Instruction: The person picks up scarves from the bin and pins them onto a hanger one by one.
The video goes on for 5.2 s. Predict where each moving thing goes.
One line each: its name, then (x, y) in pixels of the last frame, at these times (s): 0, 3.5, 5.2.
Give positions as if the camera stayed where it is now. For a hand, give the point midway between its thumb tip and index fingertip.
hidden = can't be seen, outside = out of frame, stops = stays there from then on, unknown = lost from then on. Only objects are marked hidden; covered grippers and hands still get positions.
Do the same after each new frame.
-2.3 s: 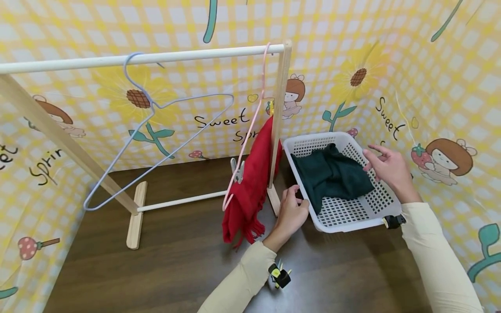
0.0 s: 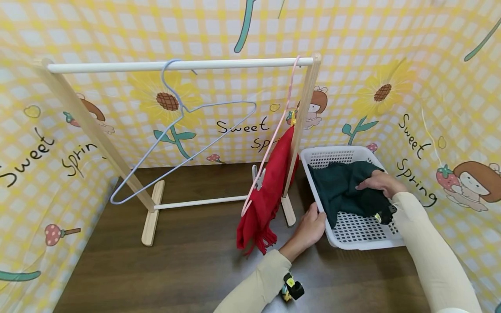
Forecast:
left hand: (313, 205) (311, 210) (279, 248)

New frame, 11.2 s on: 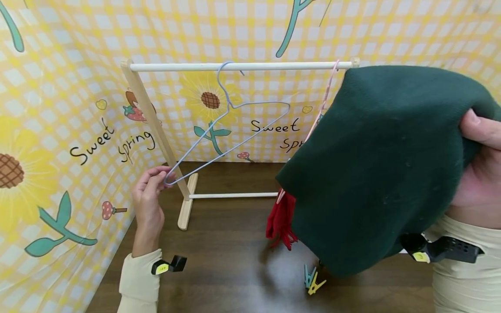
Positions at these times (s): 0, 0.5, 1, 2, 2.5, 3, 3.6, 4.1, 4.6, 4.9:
dark green scarf: (384, 165) (375, 170) (365, 176) (355, 183) (352, 186) (352, 183) (347, 183) (340, 181) (309, 170) (287, 174)
light blue wire hanger: (229, 125) (229, 125) (230, 125) (231, 125) (234, 125) (220, 123) (201, 124) (213, 140) (217, 143) (217, 142)
left hand: (160, 169) (168, 165) (175, 161) (180, 165) (186, 165) (176, 172) (159, 182) (168, 197) (172, 201) (173, 202)

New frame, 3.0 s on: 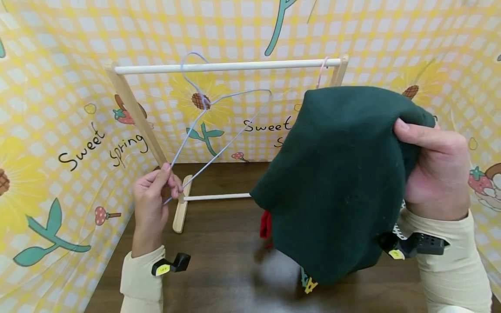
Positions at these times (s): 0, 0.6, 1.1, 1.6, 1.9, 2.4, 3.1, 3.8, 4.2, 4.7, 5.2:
dark green scarf: (341, 181) (336, 181) (328, 180) (296, 170) (274, 175) (251, 175) (229, 180) (236, 188) (239, 189) (237, 187) (231, 185)
light blue wire hanger: (210, 124) (190, 126) (202, 142) (207, 144) (206, 144) (193, 142) (179, 146) (195, 129) (207, 132) (217, 134) (213, 135)
left hand: (166, 175) (148, 186) (158, 201) (163, 204) (163, 205) (164, 208) (164, 211) (164, 210) (165, 210) (174, 212) (173, 220)
right hand: (378, 115) (375, 113) (366, 103) (319, 86) (292, 93) (254, 98) (226, 102) (237, 120) (241, 121) (229, 114) (229, 111)

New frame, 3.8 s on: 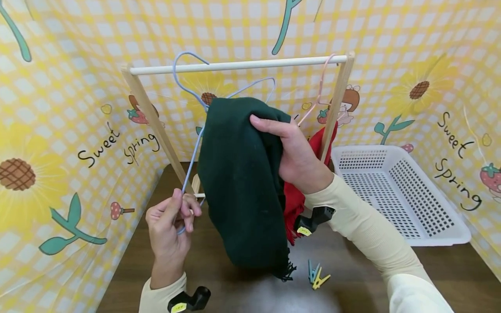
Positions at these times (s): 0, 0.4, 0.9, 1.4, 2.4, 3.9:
dark green scarf: (244, 183) (247, 184) (245, 182) (240, 180) (244, 194) (232, 209)
light blue wire hanger: (205, 126) (216, 129) (226, 131) (222, 132) (237, 147) (198, 155)
left hand: (176, 203) (177, 203) (185, 205) (184, 213) (183, 235) (147, 243)
right hand: (245, 117) (249, 118) (237, 111) (237, 109) (218, 136) (245, 154)

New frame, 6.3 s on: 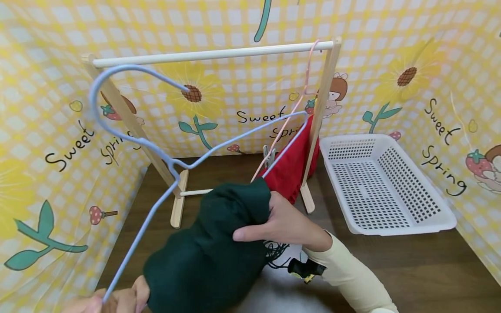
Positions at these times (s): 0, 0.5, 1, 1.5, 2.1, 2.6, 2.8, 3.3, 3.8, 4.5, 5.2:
dark green scarf: (213, 250) (237, 248) (261, 247) (277, 230) (280, 227) (276, 224) (274, 231) (276, 204) (283, 194) (277, 216) (276, 228)
light blue wire hanger: hidden (229, 176) (258, 177) (270, 171) (279, 168) (276, 166) (272, 165) (273, 145) (280, 138) (295, 147) (300, 156)
right hand: (228, 219) (248, 213) (268, 202) (296, 150) (289, 163) (291, 156) (297, 150) (267, 212) (257, 222) (266, 179) (241, 224)

